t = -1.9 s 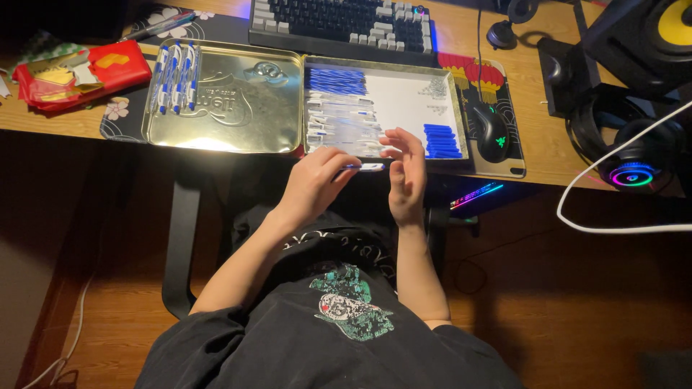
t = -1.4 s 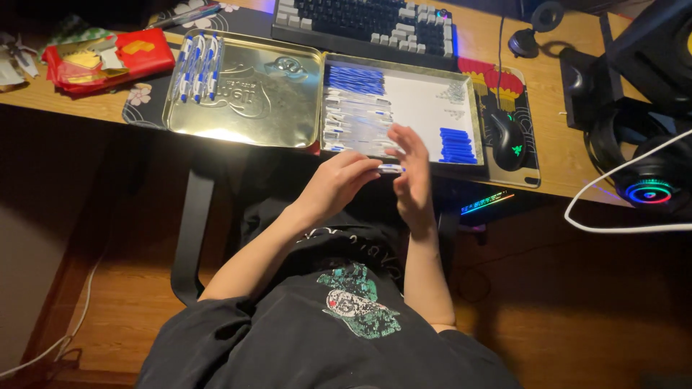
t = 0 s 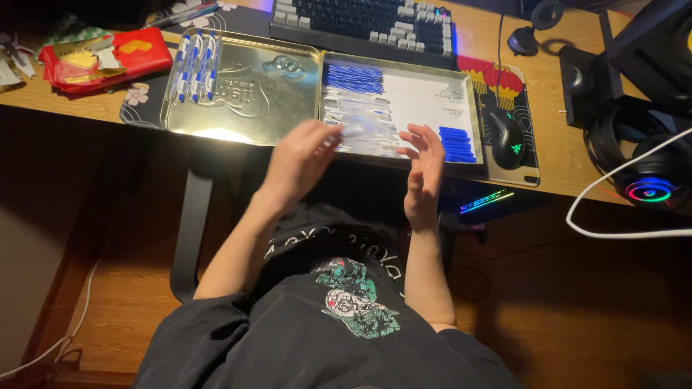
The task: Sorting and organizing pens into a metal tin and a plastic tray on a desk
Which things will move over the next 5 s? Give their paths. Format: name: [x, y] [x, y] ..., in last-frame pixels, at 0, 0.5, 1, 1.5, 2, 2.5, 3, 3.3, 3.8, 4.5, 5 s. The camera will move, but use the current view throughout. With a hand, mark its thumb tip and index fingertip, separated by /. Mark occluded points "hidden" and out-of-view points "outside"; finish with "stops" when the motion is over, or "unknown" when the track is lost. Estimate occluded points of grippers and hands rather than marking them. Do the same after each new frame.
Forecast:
white and blue retractable pen: [339, 132] [246, 86] [218, 58] [219, 61] [220, 65] stops
left hand: [336, 145]/[344, 132] [246, 98]/[235, 101] [218, 80]/[222, 75] [213, 70]/[220, 66] [214, 67]/[221, 53] [264, 73]/[266, 55] [348, 122]/[353, 112] [355, 142]/[360, 133] [356, 154]/[364, 144] [357, 153]/[363, 144] [343, 149]/[351, 135]
right hand: [417, 178]/[427, 127] [419, 157]/[433, 126] [427, 155]/[444, 125] [440, 121]/[430, 116] [389, 145]/[391, 139] [390, 147]/[387, 141] [389, 140]/[389, 129] [390, 143]/[389, 133] [389, 140]/[392, 131] [389, 143]/[389, 133] [444, 98]/[438, 95]

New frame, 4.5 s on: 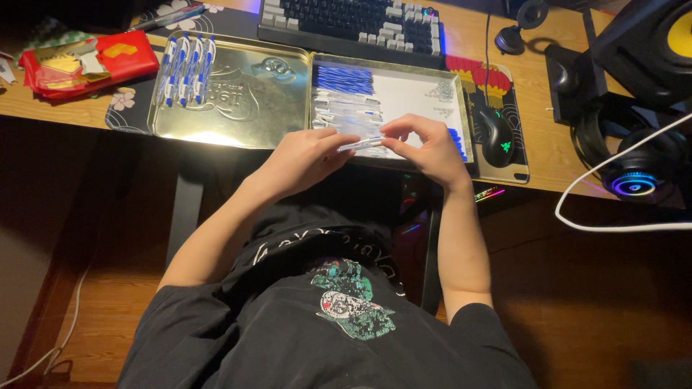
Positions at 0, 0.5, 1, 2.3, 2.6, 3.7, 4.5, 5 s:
clear and white pen barrel: [355, 145] [341, 133] [334, 140] [325, 115] [327, 120] [328, 126] [337, 132] [338, 132]
left hand: [349, 153]/[355, 144] [334, 149]/[343, 136] [337, 148]/[339, 134] [325, 138]/[330, 101] [327, 134]/[334, 110] [333, 136]/[335, 119] [343, 141]/[345, 132] [347, 137]/[350, 127]
right hand: [381, 143]/[381, 133] [435, 97]/[429, 94] [434, 103]/[430, 100] [432, 87]/[436, 97] [436, 84]/[435, 87] [402, 91]/[399, 92] [356, 133]/[351, 126] [362, 124]/[360, 117]

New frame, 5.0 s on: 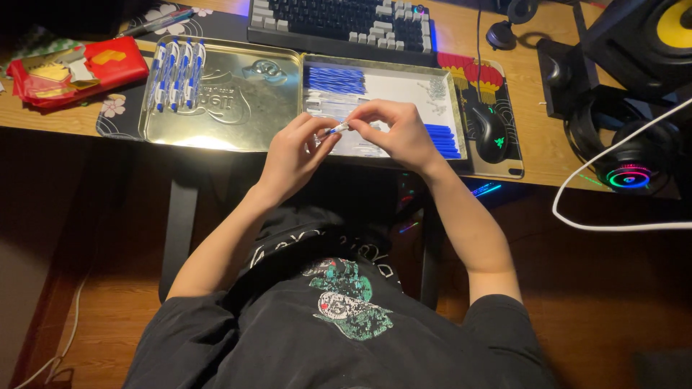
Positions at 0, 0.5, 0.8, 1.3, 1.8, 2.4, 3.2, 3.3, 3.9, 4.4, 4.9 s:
clear and white pen barrel: [328, 133] [326, 135] [307, 121] [301, 120] [296, 120] [294, 122] [283, 123] stops
thin blue ink refill: hidden hidden hidden hidden [331, 66] [338, 107] [328, 114] [327, 116] [330, 121] [330, 126] [330, 129]
left hand: [336, 137]/[339, 127] [336, 138]/[340, 128] [318, 123]/[322, 112] [309, 122]/[312, 109] [305, 122]/[310, 107] [305, 129]/[310, 109] [300, 118]/[304, 112] [301, 118]/[306, 112] [302, 120]/[307, 113] [309, 127]/[312, 119] [308, 123]/[311, 116]
right hand: [351, 124]/[348, 117] [345, 129]/[343, 124] [370, 86]/[364, 86] [355, 76]/[357, 72] [358, 74]/[355, 79] [363, 96]/[362, 90] [347, 117]/[345, 108] [346, 120]/[342, 109] [344, 128]/[339, 119] [336, 132]/[331, 127] [337, 136]/[331, 130]

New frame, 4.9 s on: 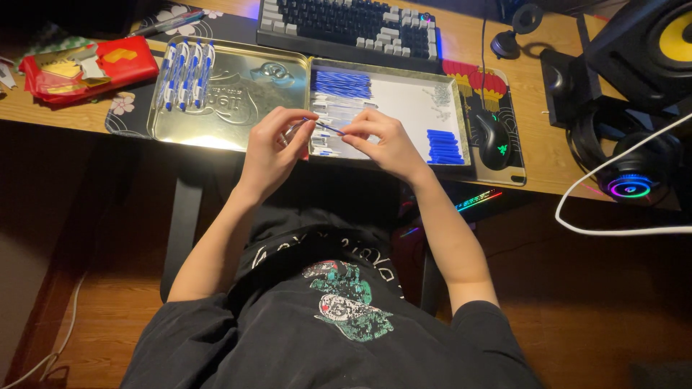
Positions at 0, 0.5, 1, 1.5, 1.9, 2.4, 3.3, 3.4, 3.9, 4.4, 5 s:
clear and white pen barrel: [296, 129] [304, 136] [308, 139] [307, 139] [305, 135] [309, 138] [319, 137] [317, 135] [303, 108] [304, 130] [308, 139]
thin blue ink refill: [338, 132] [380, 105] [371, 113] [368, 118] [367, 122] [347, 126] hidden hidden hidden hidden hidden
left hand: [317, 125]/[320, 118] [327, 132]/[330, 124] [329, 137]/[332, 129] [329, 137]/[332, 130] [325, 133]/[328, 125] [328, 135]/[330, 131] [336, 139]/[341, 128] [334, 135]/[338, 126] [288, 82]/[300, 72] [309, 104]/[310, 95] [318, 117]/[318, 108]
right hand: [344, 138]/[339, 133] [358, 120]/[365, 109] [350, 125]/[352, 115] [349, 124]/[347, 121] [350, 125]/[347, 122] [383, 110]/[365, 109] [421, 85]/[408, 86] [446, 70]/[434, 71] [390, 105]/[386, 106] [431, 126]/[430, 127] [433, 136]/[432, 134]

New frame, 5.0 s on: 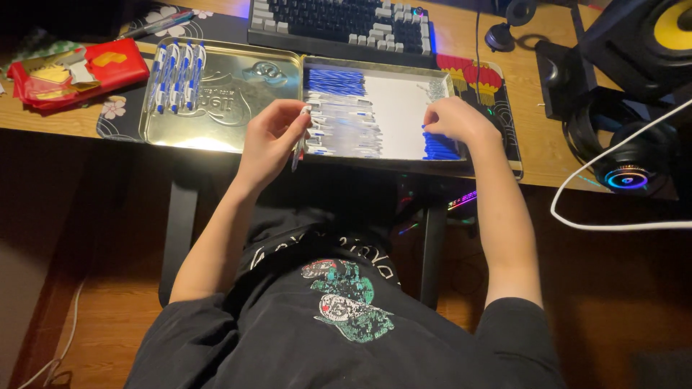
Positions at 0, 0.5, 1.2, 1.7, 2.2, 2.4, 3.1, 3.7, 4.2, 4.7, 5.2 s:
clear and white pen barrel: [299, 138] [303, 129] [333, 176] [337, 179] [334, 181] [334, 179] [333, 176] [336, 171] [331, 180] [331, 179] [330, 154]
blue pen plunger: [432, 126] [421, 111] [378, 165] [377, 173] [372, 177] [372, 174] [363, 171] [365, 168] [374, 179] hidden hidden
left hand: [308, 116]/[309, 107] [312, 123]/[311, 112] [358, 175]/[364, 164] [363, 180]/[368, 171] [363, 181]/[368, 173] [361, 179]/[364, 171] [360, 181]/[361, 164] [345, 174]/[354, 166] [361, 183]/[359, 172] [358, 181]/[358, 176] [337, 156]/[341, 148]
right hand: [427, 131]/[427, 128] [424, 123]/[418, 111] [391, 160]/[395, 153] [388, 168]/[391, 162] [378, 177]/[382, 172] [383, 171]/[383, 165] [367, 171]/[369, 160] [362, 173]/[362, 157] [367, 193]/[402, 124] [356, 188]/[391, 125] [425, 169]/[465, 131]

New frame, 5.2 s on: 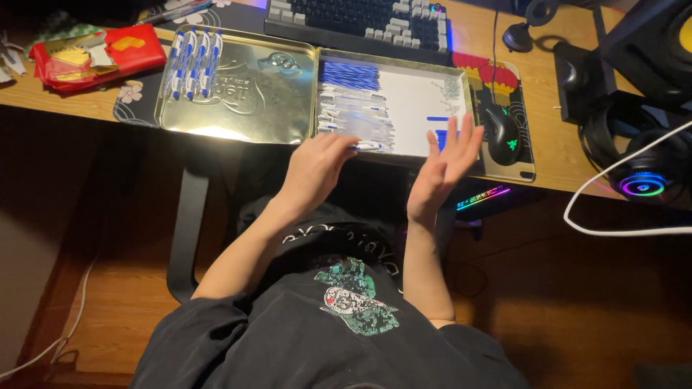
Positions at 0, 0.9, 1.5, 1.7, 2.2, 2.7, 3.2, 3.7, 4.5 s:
clear and white pen barrel: [348, 146] [354, 169] [258, 89] [249, 93] [242, 80] [224, 63] [225, 61] [222, 66] [222, 66]
left hand: [353, 150]/[358, 142] [378, 174]/[381, 169] [266, 85]/[256, 80] [256, 96]/[250, 93] [237, 94]/[241, 97] [229, 75]/[221, 81] [231, 72]/[222, 74] [299, 94]/[299, 88] [318, 103]/[316, 100]
right hand: [442, 166]/[484, 129] [395, 189]/[422, 119] [424, 154]/[458, 120] [424, 154]/[458, 121] [427, 153]/[460, 121] [425, 152]/[461, 121] [432, 138]/[457, 110] [379, 114]/[378, 109] [379, 111]/[380, 108]

